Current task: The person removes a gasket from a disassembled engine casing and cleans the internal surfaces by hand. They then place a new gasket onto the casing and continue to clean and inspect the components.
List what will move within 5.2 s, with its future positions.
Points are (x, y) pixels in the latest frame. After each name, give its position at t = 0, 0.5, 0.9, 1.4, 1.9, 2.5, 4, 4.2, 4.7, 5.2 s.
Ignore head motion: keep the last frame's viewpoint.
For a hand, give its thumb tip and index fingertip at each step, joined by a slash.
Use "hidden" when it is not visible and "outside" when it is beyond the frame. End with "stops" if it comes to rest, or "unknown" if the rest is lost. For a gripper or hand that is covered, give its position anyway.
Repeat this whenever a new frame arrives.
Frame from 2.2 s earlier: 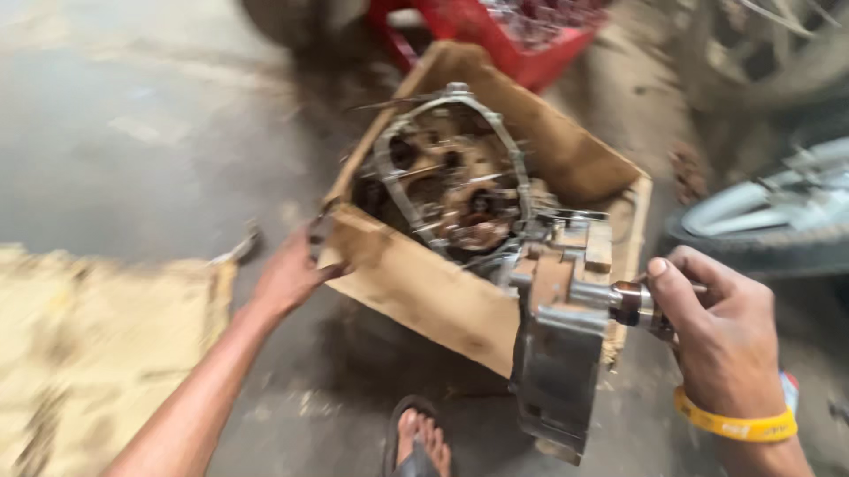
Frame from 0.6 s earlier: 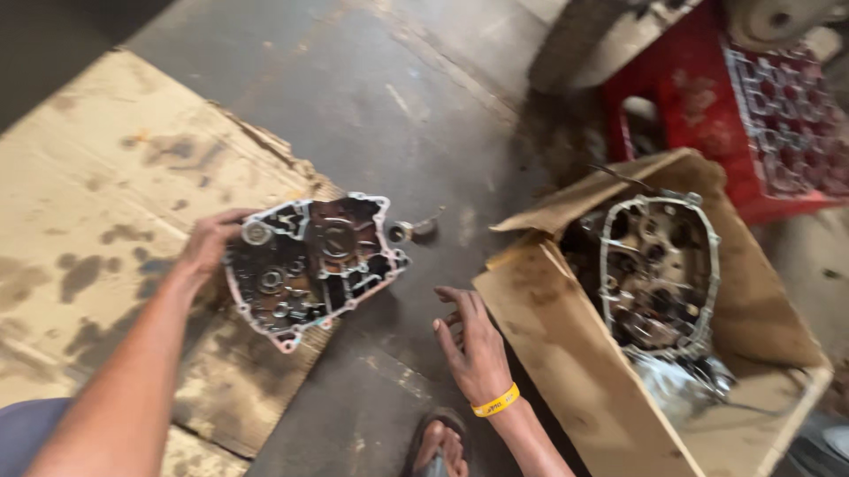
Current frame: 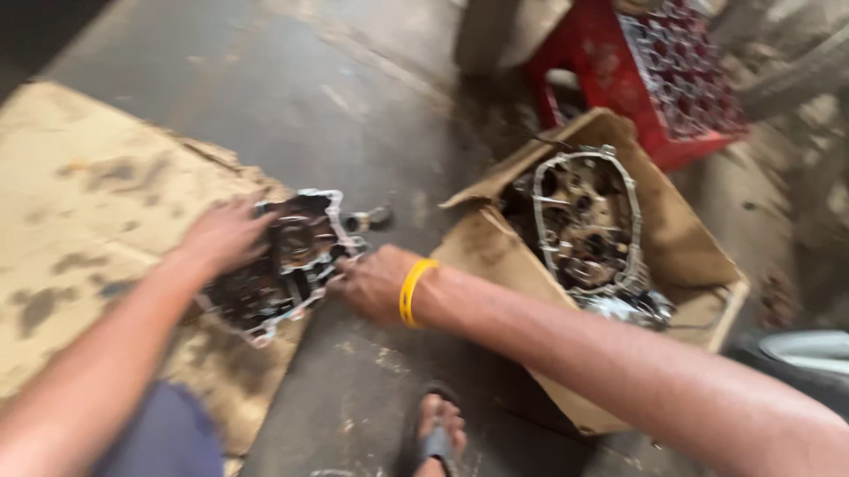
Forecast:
oily black engine crankcase half: (283, 265) (293, 262) (281, 260) (293, 250) (288, 247) (294, 249) stops
left hand: (259, 247)/(275, 208) (221, 247)/(241, 225) (203, 260)/(232, 218) (224, 234)/(227, 215) (254, 221)/(201, 231) (228, 213)/(216, 224) (251, 228)/(224, 211) (245, 229)/(226, 215) (236, 227)/(238, 217) (238, 235)/(243, 216)
right hand: (357, 306)/(328, 279) (332, 273)/(314, 256) (341, 253)/(318, 254) (340, 249)/(327, 246) (345, 249)/(323, 242) (348, 252)/(330, 244) (353, 256)/(329, 243) (351, 256)/(327, 243) (291, 282)/(279, 276) (260, 281)/(253, 266)

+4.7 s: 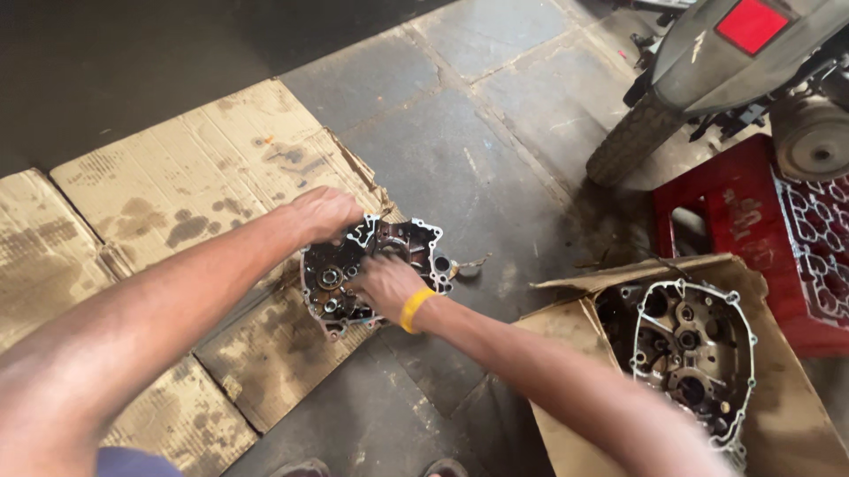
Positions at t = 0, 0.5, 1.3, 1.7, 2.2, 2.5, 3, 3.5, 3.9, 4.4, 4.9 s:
right hand: (360, 299)/(352, 290) (333, 289)/(332, 273) stops

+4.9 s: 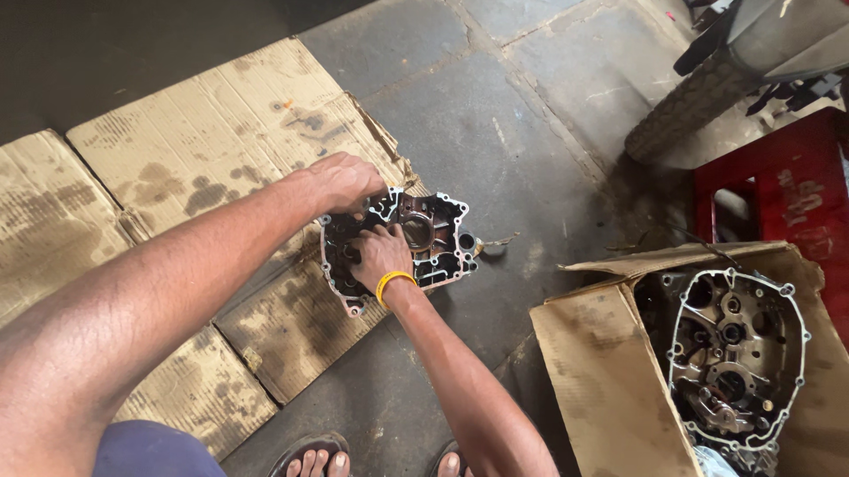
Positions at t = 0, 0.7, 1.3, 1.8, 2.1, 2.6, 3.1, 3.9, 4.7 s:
right hand: (351, 261)/(350, 246) (353, 267)/(354, 249) (355, 264)/(352, 250) (352, 262)/(350, 250) (350, 263)/(350, 249) (347, 267)/(351, 255) (351, 268)/(340, 230) (348, 270)/(343, 227) (340, 261)/(330, 236)

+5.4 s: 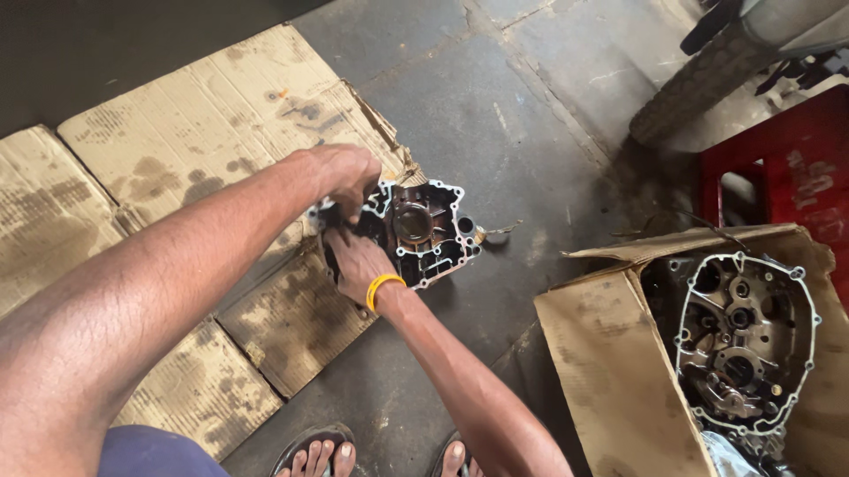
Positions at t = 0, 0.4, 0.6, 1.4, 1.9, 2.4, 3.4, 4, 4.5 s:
right hand: (344, 267)/(330, 237) (354, 267)/(348, 249) (356, 271)/(352, 255) (362, 273)/(357, 262) (360, 271)/(353, 258) stops

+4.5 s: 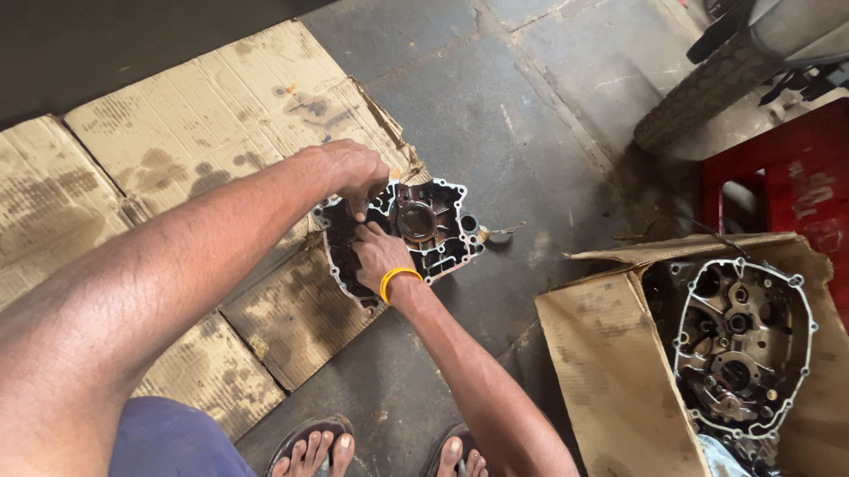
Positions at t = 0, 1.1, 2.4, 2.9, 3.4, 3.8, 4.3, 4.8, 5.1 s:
left hand: (355, 221)/(366, 199) (355, 220)/(364, 198) (354, 218)/(368, 196) (354, 217)/(369, 196) (354, 220)/(367, 198) (367, 217)/(364, 196) (340, 187)/(336, 186) (344, 187)/(339, 183) (348, 186)/(341, 182)
right hand: (363, 266)/(354, 250) (364, 265)/(352, 245) (378, 248)/(374, 237) (377, 251)/(375, 236) (376, 249)/(375, 235) (377, 251)/(378, 241) (385, 255)/(379, 245) (386, 254)/(378, 237) (389, 252)/(379, 236)

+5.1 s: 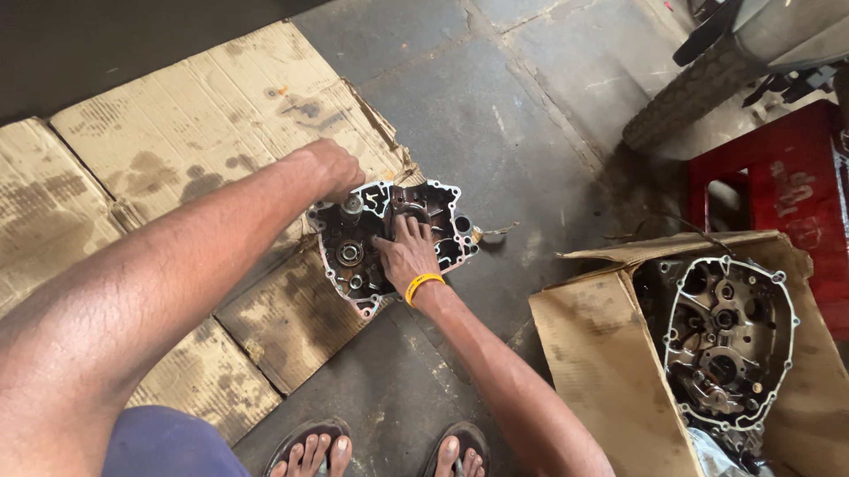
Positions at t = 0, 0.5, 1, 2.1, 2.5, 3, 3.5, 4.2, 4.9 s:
left hand: (344, 191)/(336, 187) (335, 194)/(331, 194) (337, 196)/(332, 195) (347, 198)/(337, 190) (346, 196)/(338, 191) (370, 227)/(371, 226) (363, 210)/(353, 205) (361, 214)/(354, 207) (356, 230)/(352, 224)

